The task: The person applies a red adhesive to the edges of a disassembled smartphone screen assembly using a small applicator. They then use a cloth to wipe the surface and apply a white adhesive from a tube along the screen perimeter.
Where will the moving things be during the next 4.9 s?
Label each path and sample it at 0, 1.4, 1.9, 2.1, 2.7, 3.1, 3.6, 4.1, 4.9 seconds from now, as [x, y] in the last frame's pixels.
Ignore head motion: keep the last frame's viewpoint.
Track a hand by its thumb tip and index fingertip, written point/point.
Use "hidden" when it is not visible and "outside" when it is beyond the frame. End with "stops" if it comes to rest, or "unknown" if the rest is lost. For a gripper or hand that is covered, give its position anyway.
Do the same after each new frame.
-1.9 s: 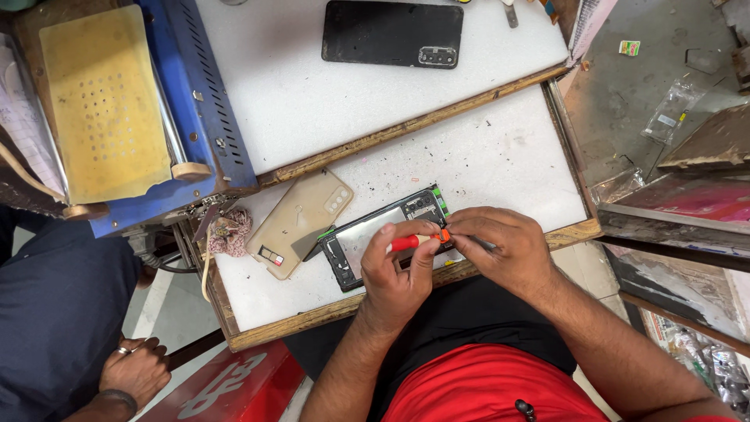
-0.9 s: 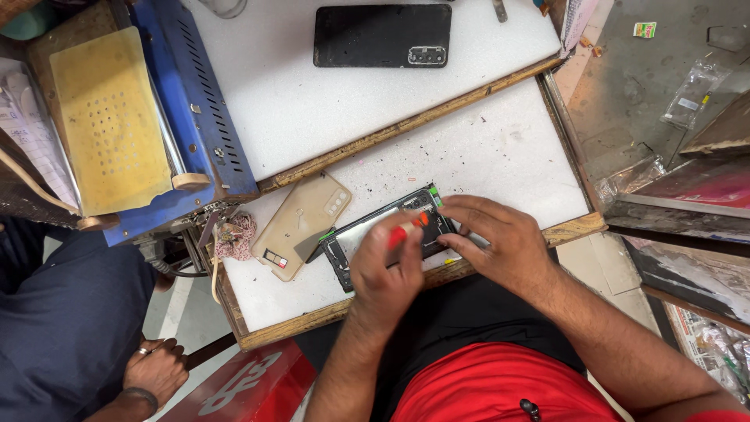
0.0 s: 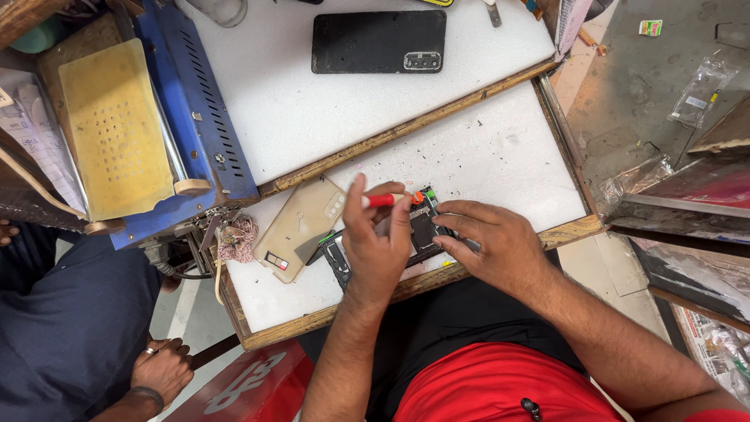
red screwdriver with white cap and orange tip: [390, 200] hidden hidden hidden hidden hidden hidden hidden [231, 297]
left hand: [403, 201]/[361, 176] [417, 203]/[408, 183] [425, 194]/[417, 174] [423, 203]/[433, 175] [424, 190]/[425, 157] [427, 199]/[435, 170] [426, 200]/[430, 173] [428, 198]/[436, 169] [250, 282]/[186, 301]
right hand: [437, 244]/[439, 221] [439, 242]/[441, 226] outside outside outside/[406, 409] [408, 372]/[405, 358] [447, 255]/[442, 239] [448, 252]/[442, 238] [461, 241]/[451, 230]

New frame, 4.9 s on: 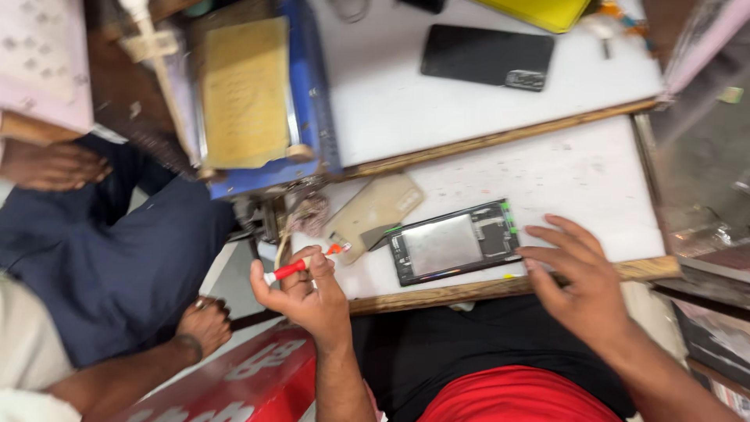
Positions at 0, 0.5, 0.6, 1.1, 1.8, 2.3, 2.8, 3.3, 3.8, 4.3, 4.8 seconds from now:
red screwdriver with white cap and orange tip: [300, 265] [320, 237] [320, 237] [326, 242] [484, 239] [497, 250] [513, 255] [489, 230] [508, 227] hidden hidden
left hand: [320, 255]/[261, 258] [335, 236]/[290, 225] [337, 235]/[291, 224] [346, 240]/[297, 228] [502, 250]/[461, 210] [512, 257]/[482, 228] [520, 255]/[502, 242] [502, 232]/[481, 211] [520, 238]/[527, 225] [518, 241]/[537, 211] [518, 233]/[539, 209]
right hand: [532, 262]/[525, 249] [536, 231]/[529, 221] [537, 231]/[530, 221] [536, 233]/[530, 224] [523, 262]/[527, 243] [526, 264]/[529, 255] [521, 262]/[527, 237] [590, 235]/[590, 212] [602, 233]/[593, 217] [606, 233]/[594, 217] [515, 270]/[522, 222]

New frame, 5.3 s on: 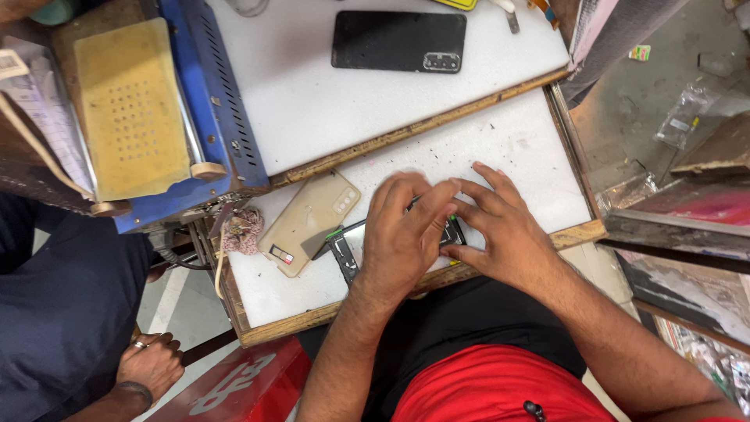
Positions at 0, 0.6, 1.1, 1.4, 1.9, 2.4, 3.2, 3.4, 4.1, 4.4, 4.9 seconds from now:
red screwdriver with white cap and orange tip: hidden hidden hidden hidden hidden hidden [286, 230] [274, 240] [300, 243] [365, 254] [374, 258]
left hand: [449, 212]/[461, 187] [444, 211]/[463, 180] [451, 217]/[471, 193] [454, 218]/[470, 193] [444, 226]/[465, 209] [442, 214]/[436, 197] [288, 240]/[282, 229] [282, 238]/[273, 231] [321, 237]/[319, 233] [389, 251]/[391, 250] [396, 252]/[395, 240]
right hand: [448, 254]/[452, 207] [448, 252]/[450, 205] [448, 252]/[453, 205] [451, 250]/[454, 207] [454, 250]/[453, 205] [454, 248]/[452, 199] [456, 227]/[453, 196] [456, 226]/[453, 200] [447, 233]/[437, 216] [400, 254]/[396, 246] [405, 241]/[411, 236]

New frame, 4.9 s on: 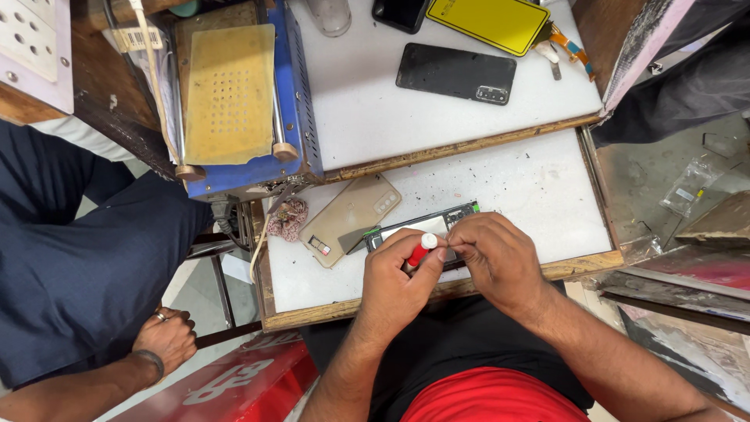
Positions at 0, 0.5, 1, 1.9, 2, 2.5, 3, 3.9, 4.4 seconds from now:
red screwdriver with white cap and orange tip: [420, 253] [420, 249] [424, 274] [447, 267] [447, 265] [424, 255] [414, 267] [423, 258] [443, 228]
left hand: [441, 250]/[441, 241] [438, 247]/[434, 239] [430, 283]/[431, 275] [458, 263]/[450, 251] [454, 263]/[450, 253] [437, 262]/[439, 242] [437, 271]/[380, 246] [446, 259]/[399, 237] [458, 233]/[423, 196]
right hand: [450, 243]/[457, 238] [446, 248]/[451, 240] [458, 247]/[463, 242] [457, 263]/[461, 254] [458, 264]/[461, 257] [466, 261]/[467, 255] [468, 266]/[464, 267] [472, 262]/[470, 249] [528, 232]/[521, 218]

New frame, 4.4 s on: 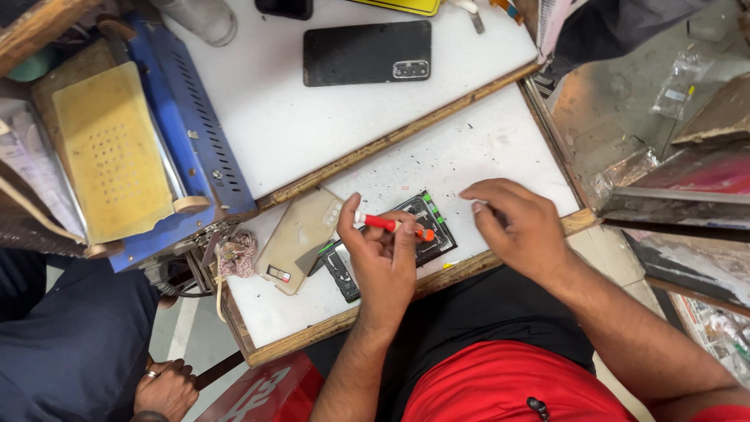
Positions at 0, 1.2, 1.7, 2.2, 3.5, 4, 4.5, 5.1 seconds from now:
red screwdriver with white cap and orange tip: [390, 225] [438, 233] [418, 228] [400, 223] hidden [404, 223] [411, 229] [440, 239]
left hand: [407, 226]/[361, 197] [453, 254]/[463, 234] [441, 238]/[441, 214] [412, 223]/[378, 194] [440, 244]/[445, 230] [416, 226]/[383, 198] [427, 224]/[397, 208] [447, 247]/[468, 234]
right hand: [479, 205]/[468, 192] [475, 212]/[460, 202] [469, 210]/[457, 201] [457, 233]/[445, 225] [461, 229]/[453, 216] [458, 234]/[447, 224] [519, 195]/[487, 177] [501, 200]/[479, 188]

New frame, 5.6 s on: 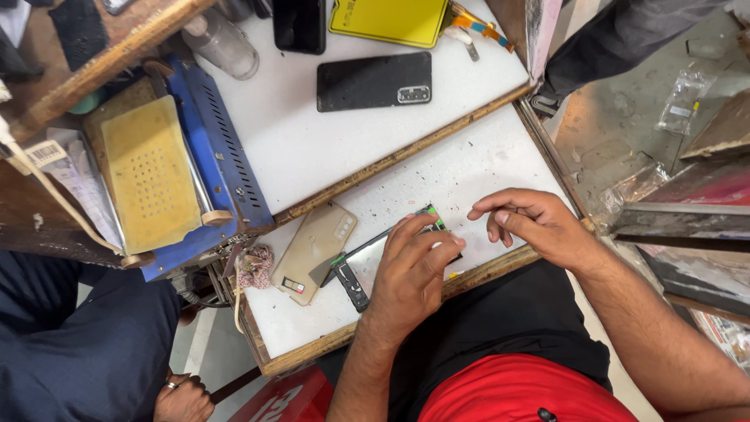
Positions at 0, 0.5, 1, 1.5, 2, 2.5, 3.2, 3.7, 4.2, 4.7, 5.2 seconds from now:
red screwdriver with white cap and orange tip: hidden hidden hidden [442, 235] [346, 256] [355, 272] [388, 295] [427, 321] [353, 314] [401, 292] [414, 287]
left hand: [448, 255]/[460, 237] [449, 251]/[459, 235] [446, 262]/[472, 244] [450, 245]/[467, 228] [352, 260]/[312, 232] [369, 272]/[322, 251] [412, 292]/[395, 293] [434, 323]/[446, 316] [371, 311]/[320, 310] [422, 290]/[375, 284] [435, 285]/[403, 287]
right hand: [499, 216]/[478, 207] [500, 218]/[479, 210] [482, 237]/[464, 222] [475, 227]/[461, 217] [474, 229]/[459, 219] [449, 257]/[435, 248] [427, 280]/[418, 267] [457, 309]/[450, 300] [462, 266]/[458, 263] [454, 269]/[454, 261] [455, 268]/[450, 259]

